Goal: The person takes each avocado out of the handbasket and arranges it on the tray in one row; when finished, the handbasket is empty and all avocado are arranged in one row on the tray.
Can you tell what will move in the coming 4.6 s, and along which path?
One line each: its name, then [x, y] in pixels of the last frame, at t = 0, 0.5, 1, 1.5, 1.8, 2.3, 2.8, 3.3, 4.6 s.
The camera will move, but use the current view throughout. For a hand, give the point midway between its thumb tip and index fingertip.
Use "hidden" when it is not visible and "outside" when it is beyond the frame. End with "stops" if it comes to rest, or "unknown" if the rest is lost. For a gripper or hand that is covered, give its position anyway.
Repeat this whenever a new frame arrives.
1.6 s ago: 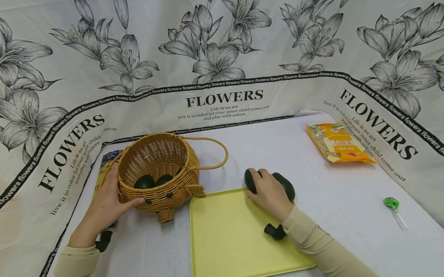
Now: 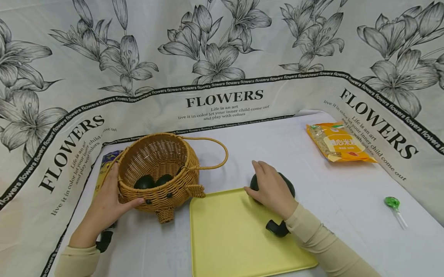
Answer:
right hand: [256, 174] [261, 156] [250, 138] [214, 126] [188, 127] [160, 130] [147, 135] [157, 147] [146, 186]

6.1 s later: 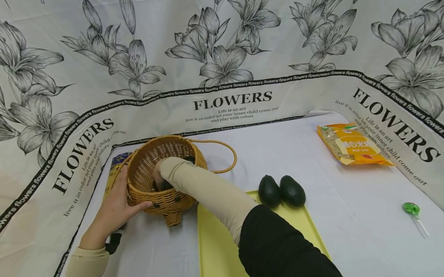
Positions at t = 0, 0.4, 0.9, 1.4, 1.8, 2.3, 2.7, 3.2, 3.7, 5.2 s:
dark green avocado: [158, 185] [152, 181] [146, 175] [148, 165] [153, 156] [162, 143] [179, 136] [207, 138] [232, 147] [250, 184]
right hand: [169, 188] [157, 178] [150, 171] [150, 161] [154, 152] [161, 137] [178, 129] [206, 130] [231, 140] [249, 179]

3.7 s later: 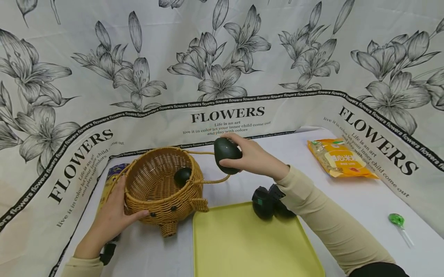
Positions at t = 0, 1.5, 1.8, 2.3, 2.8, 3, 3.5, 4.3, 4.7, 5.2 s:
dark green avocado: [228, 155] [243, 191] [241, 195] [237, 198] [236, 200] [236, 201] [236, 203] [242, 208] [242, 209] [238, 210]
right hand: [226, 149] [243, 187] [240, 191] [238, 194] [237, 196] [237, 196] [235, 199] [241, 205] [238, 202] [234, 197]

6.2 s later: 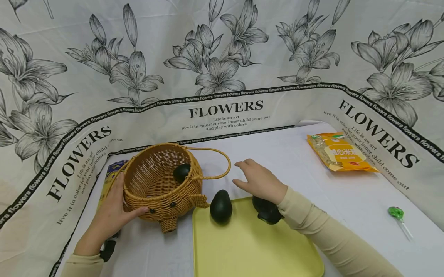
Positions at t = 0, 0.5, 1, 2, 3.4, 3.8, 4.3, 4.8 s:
right hand: [241, 173] [238, 161] [223, 151] [204, 146] [172, 163] [174, 167] [175, 172] [175, 177]

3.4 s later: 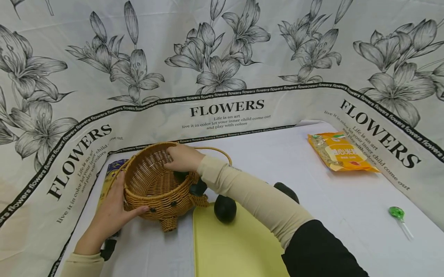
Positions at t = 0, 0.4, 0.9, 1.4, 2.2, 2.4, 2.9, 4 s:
dark green avocado: [181, 173] [181, 173] [181, 173] [181, 173] [177, 173] [175, 174] [175, 174] [159, 162]
right hand: [173, 162] [175, 166] [176, 171] [176, 176] [170, 167] [180, 171] [184, 172] [157, 160]

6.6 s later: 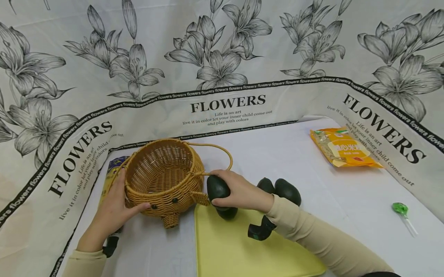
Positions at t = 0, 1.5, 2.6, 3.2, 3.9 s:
dark green avocado: [219, 192] [222, 202] [220, 205] [214, 207] [209, 211]
right hand: [217, 186] [224, 199] [218, 202] [215, 201] [233, 179]

